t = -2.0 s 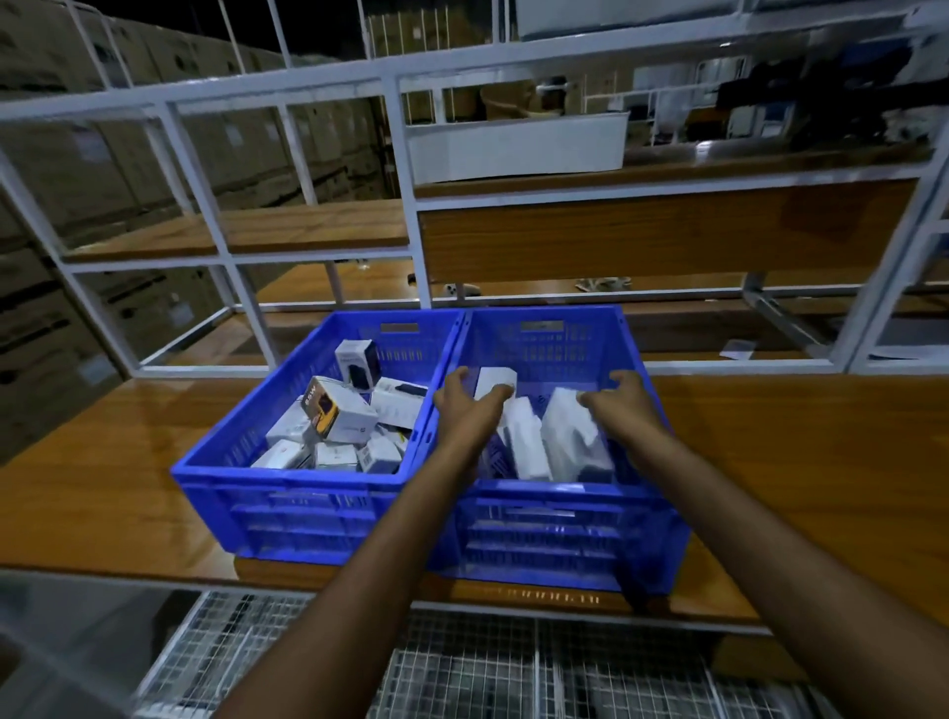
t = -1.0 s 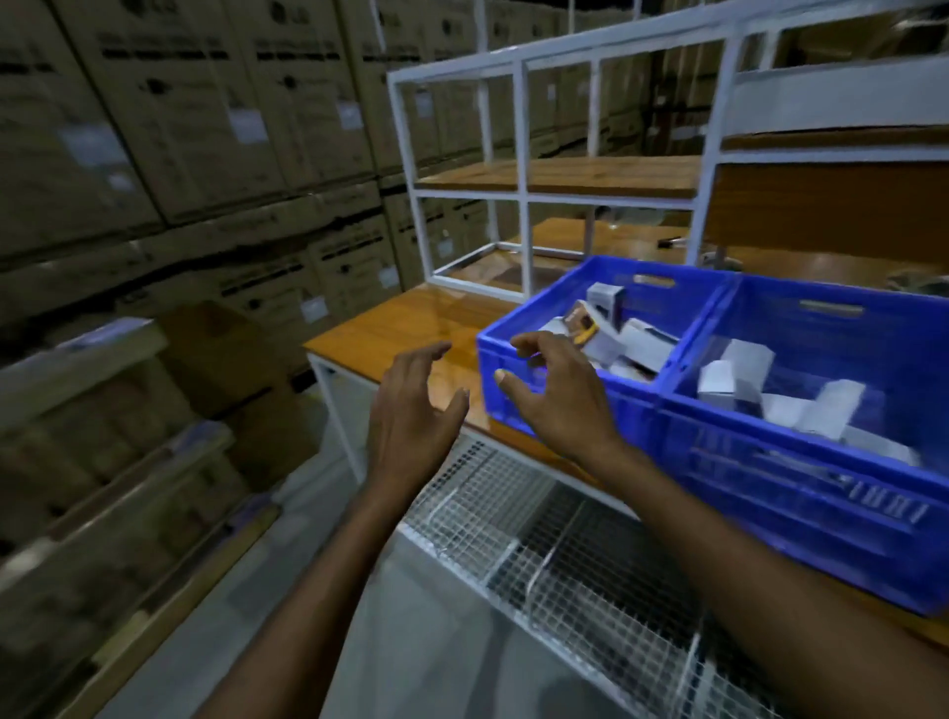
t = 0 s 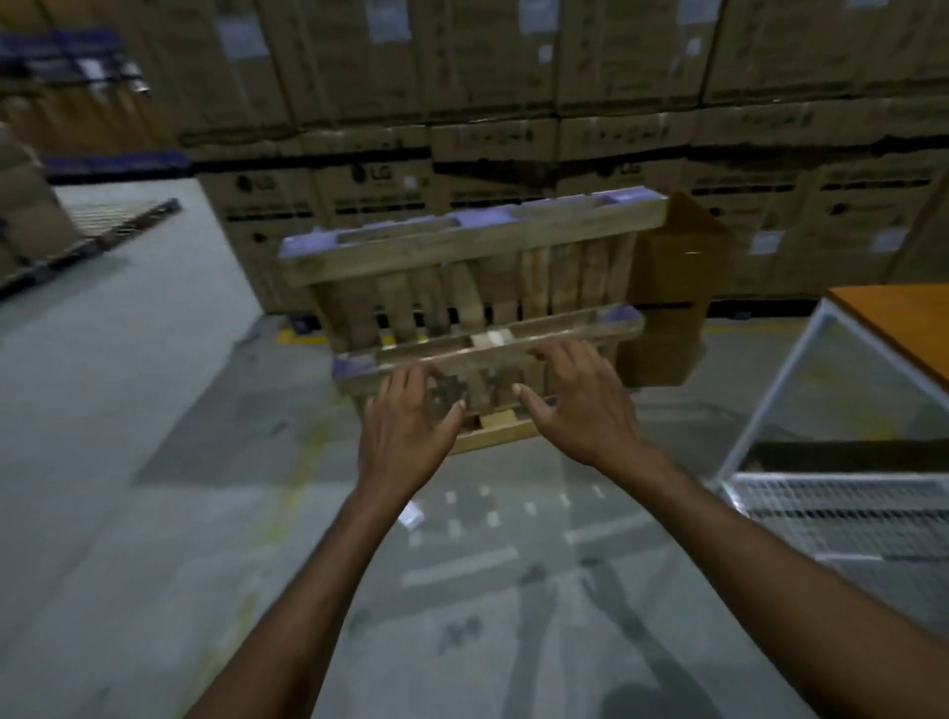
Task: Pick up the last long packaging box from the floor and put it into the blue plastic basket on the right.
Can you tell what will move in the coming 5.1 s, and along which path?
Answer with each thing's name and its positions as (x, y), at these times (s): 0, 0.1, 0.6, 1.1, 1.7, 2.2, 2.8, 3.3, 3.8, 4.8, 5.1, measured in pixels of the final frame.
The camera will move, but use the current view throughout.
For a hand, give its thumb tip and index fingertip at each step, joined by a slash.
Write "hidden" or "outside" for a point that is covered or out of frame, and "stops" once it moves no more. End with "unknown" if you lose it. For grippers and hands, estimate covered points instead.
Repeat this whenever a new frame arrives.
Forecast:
long white box: (411, 514) (411, 514) (411, 514) (411, 514) (411, 514) (411, 514) (411, 514) (398, 504) (391, 489) (377, 396) (381, 349)
left hand: (454, 403)/(434, 380) (415, 398)/(394, 382) (315, 395)/(300, 382) (321, 392)/(315, 384) (357, 476)/(347, 467) (385, 492)/(374, 486) (402, 526)/(393, 524) (392, 530)/(385, 528) (390, 519)/(382, 516) (355, 415)/(346, 413) (346, 358)/(334, 361)
right hand: (514, 385)/(524, 351) (476, 372)/(484, 341) (372, 372)/(381, 349) (357, 391)/(369, 376) (387, 460)/(396, 447) (406, 466)/(409, 450) (409, 502)/(412, 487) (399, 521)/(405, 496) (394, 506)/(402, 481) (378, 396)/(386, 375) (387, 347)/(396, 325)

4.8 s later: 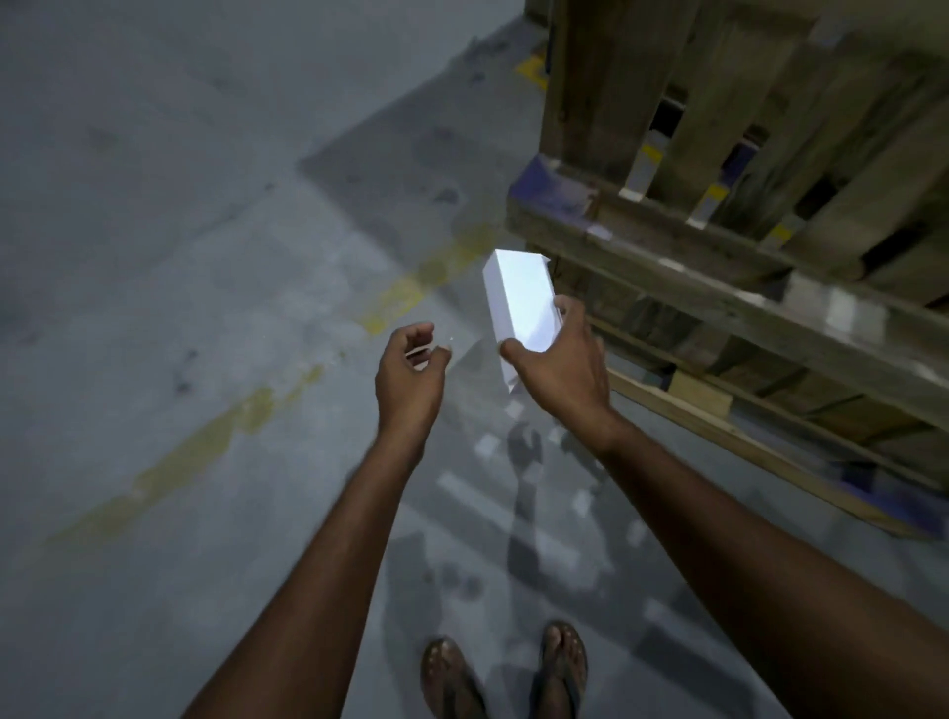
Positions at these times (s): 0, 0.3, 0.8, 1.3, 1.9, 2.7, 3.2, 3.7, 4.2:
long white box: (522, 308) (586, 253) (756, 309) hidden hidden hidden hidden hidden hidden
left hand: (443, 345)/(432, 325) (431, 269)/(404, 251) (509, 245)/(494, 264) unknown
right hand: (505, 338)/(558, 296) (568, 310)/(655, 237) (729, 516)/outside unknown

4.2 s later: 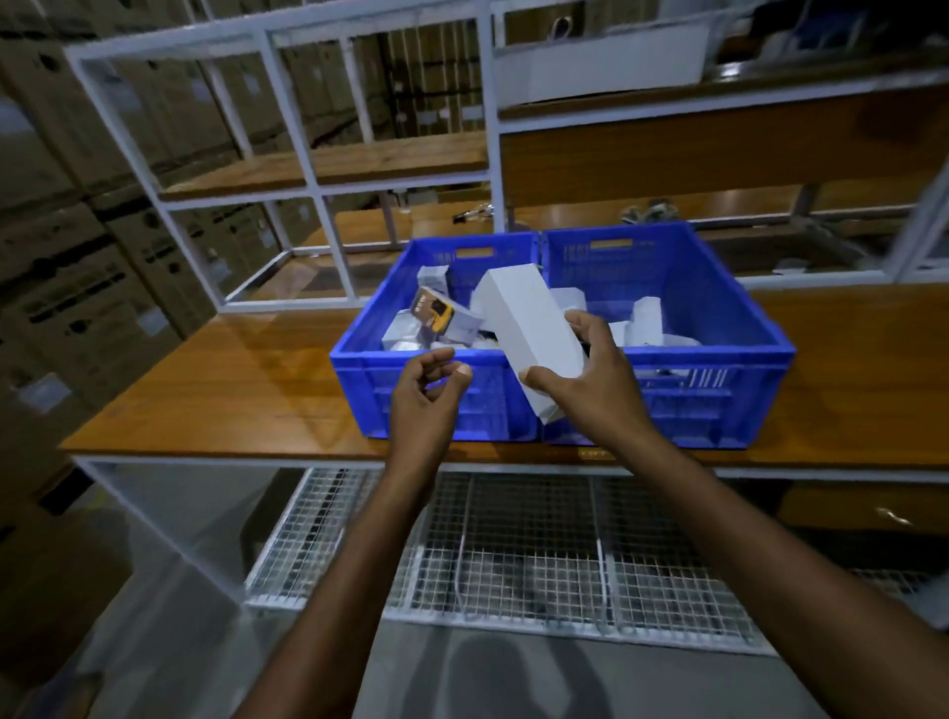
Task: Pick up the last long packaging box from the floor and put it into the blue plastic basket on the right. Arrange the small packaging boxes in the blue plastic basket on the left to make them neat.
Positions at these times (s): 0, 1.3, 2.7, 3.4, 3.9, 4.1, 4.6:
long white box: (531, 334) (634, 276) (640, 306) stops
small orange and white box: (443, 316) (443, 316) (443, 316) (439, 319) (422, 257) (423, 239) (428, 240)
left hand: (468, 368)/(458, 355) (604, 270)/(595, 258) (419, 293)/(417, 286) (412, 299)/(418, 303) (415, 238)/(411, 242) (409, 235)/(406, 230) (406, 224)/(422, 239)
right hand: (528, 371)/(568, 317) (630, 287)/(662, 259) (447, 284)/(454, 273) (419, 300)/(430, 284) (412, 256)/(417, 239) (420, 243)/(424, 241) (441, 254)/(432, 220)

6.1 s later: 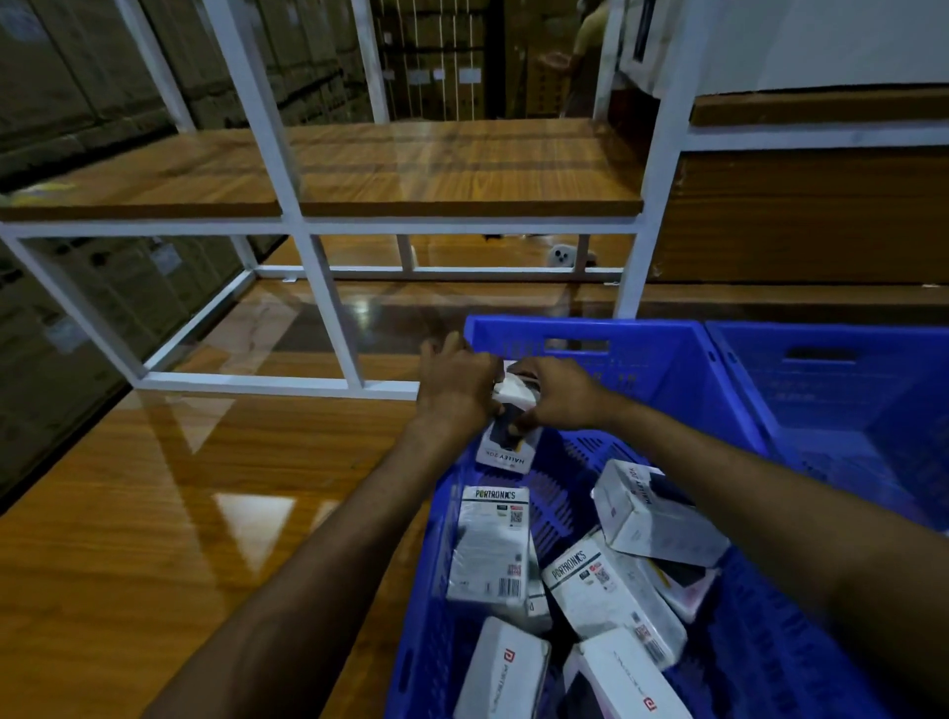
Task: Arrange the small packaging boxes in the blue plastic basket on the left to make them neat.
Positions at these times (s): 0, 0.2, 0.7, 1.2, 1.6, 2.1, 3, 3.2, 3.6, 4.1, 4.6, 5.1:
small white printed box: (491, 544) (491, 544) (491, 544) (491, 544) (491, 544) (502, 576) (538, 422) (528, 425) (520, 430) (505, 456) stops
left hand: (500, 402)/(496, 369) (497, 408)/(489, 379) (505, 427)/(491, 391) (480, 446)/(481, 437) (511, 538)/(479, 526) (490, 557)/(485, 510) (521, 435)/(530, 378) (542, 423)/(521, 362) (517, 471)/(516, 384) (486, 467)/(479, 417) (486, 442)/(485, 423) (496, 453)/(491, 421)
right hand: (513, 434)/(513, 385) (505, 445)/(506, 395) (504, 440)/(509, 399) (498, 489)/(509, 482) (506, 569)/(505, 532) (500, 568)/(510, 541) (548, 409)/(545, 354) (535, 420)/(529, 370) (537, 455)/(524, 383) (517, 480)/(506, 420) (519, 476)/(522, 426) (524, 465)/(537, 420)

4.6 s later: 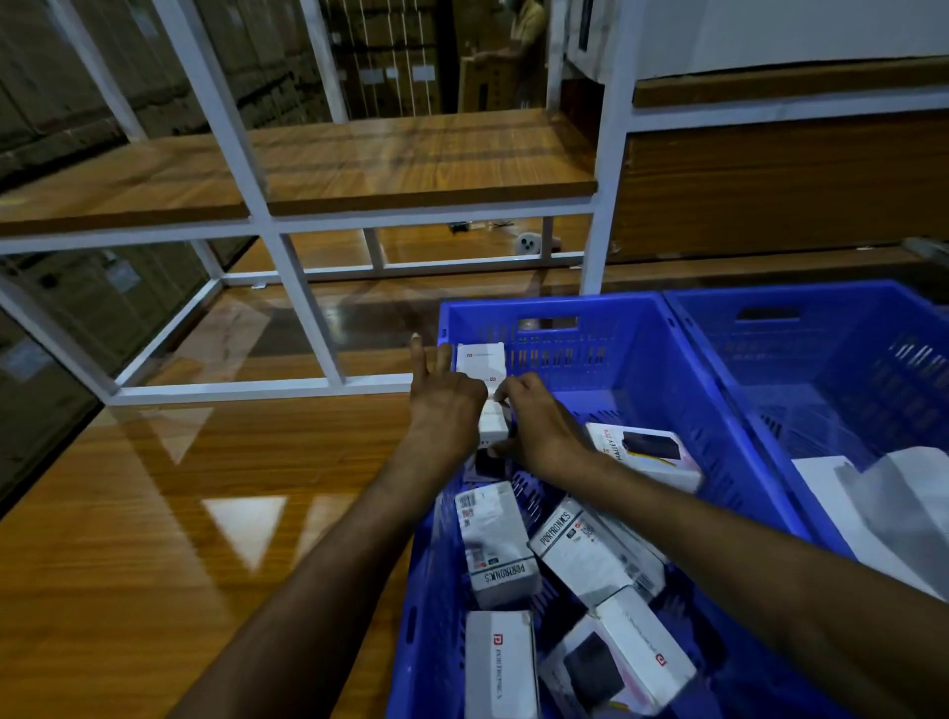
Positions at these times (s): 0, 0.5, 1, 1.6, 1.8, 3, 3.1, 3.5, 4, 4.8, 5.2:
small white printed box: (645, 457) (645, 457) (639, 469) (597, 404) (582, 400) (542, 363) (542, 362) (543, 374) (548, 374) stops
small white printed box: (595, 553) (595, 553) (595, 553) (595, 553) (595, 553) (595, 553) (595, 553) (595, 553) (595, 553) (600, 555) (601, 480)
left hand: (469, 419)/(467, 402) (480, 428)/(472, 399) (583, 457)/(572, 460) (596, 386)/(561, 362) (566, 380)/(546, 357) (525, 372)/(516, 338) (520, 371)/(515, 340) (518, 375)/(515, 351) (516, 376)/(514, 357) (537, 574)/(529, 541) (576, 459)/(567, 432)
right hand: (503, 449)/(503, 402) (507, 437)/(515, 394) (635, 501)/(582, 437) (587, 423)/(577, 357) (605, 401)/(579, 344) (545, 378)/(545, 333) (547, 377)/(551, 338) (562, 377)/(555, 352) (561, 381)/(556, 358) (570, 561)/(586, 525) (593, 459)/(581, 437)

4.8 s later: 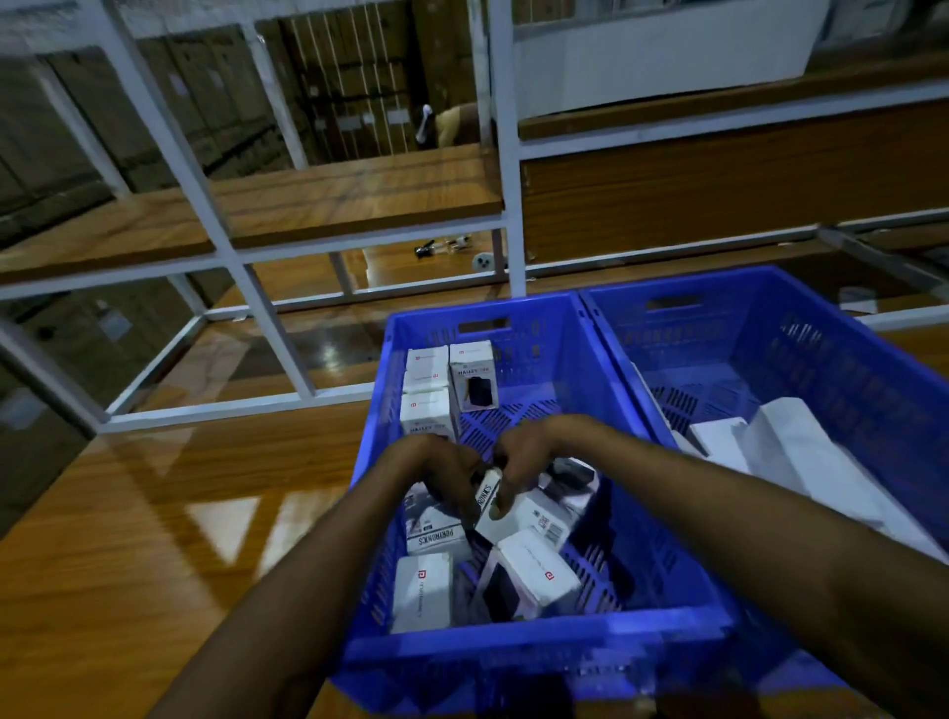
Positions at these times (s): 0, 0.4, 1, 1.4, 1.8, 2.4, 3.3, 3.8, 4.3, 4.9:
small white printed box: (522, 511) (515, 445) (489, 384) (484, 387) (484, 372) (487, 352) (475, 388) stops
left hand: (468, 531)/(467, 509) (490, 427)/(489, 409) (463, 345)/(459, 347) (486, 347)/(462, 342) (471, 336)/(458, 335) (474, 346)/(456, 316) (459, 384)/(453, 360) (469, 407)/(455, 371) (450, 444)/(453, 360) (475, 441)/(472, 352)
right hand: (492, 515)/(513, 489) (506, 427)/(502, 413) (506, 361)/(496, 351) (489, 369)/(477, 340) (487, 352)/(477, 342) (493, 347)/(506, 310) (483, 397)/(490, 358) (490, 401)/(495, 358) (486, 404)/(491, 353) (522, 432)/(543, 407)

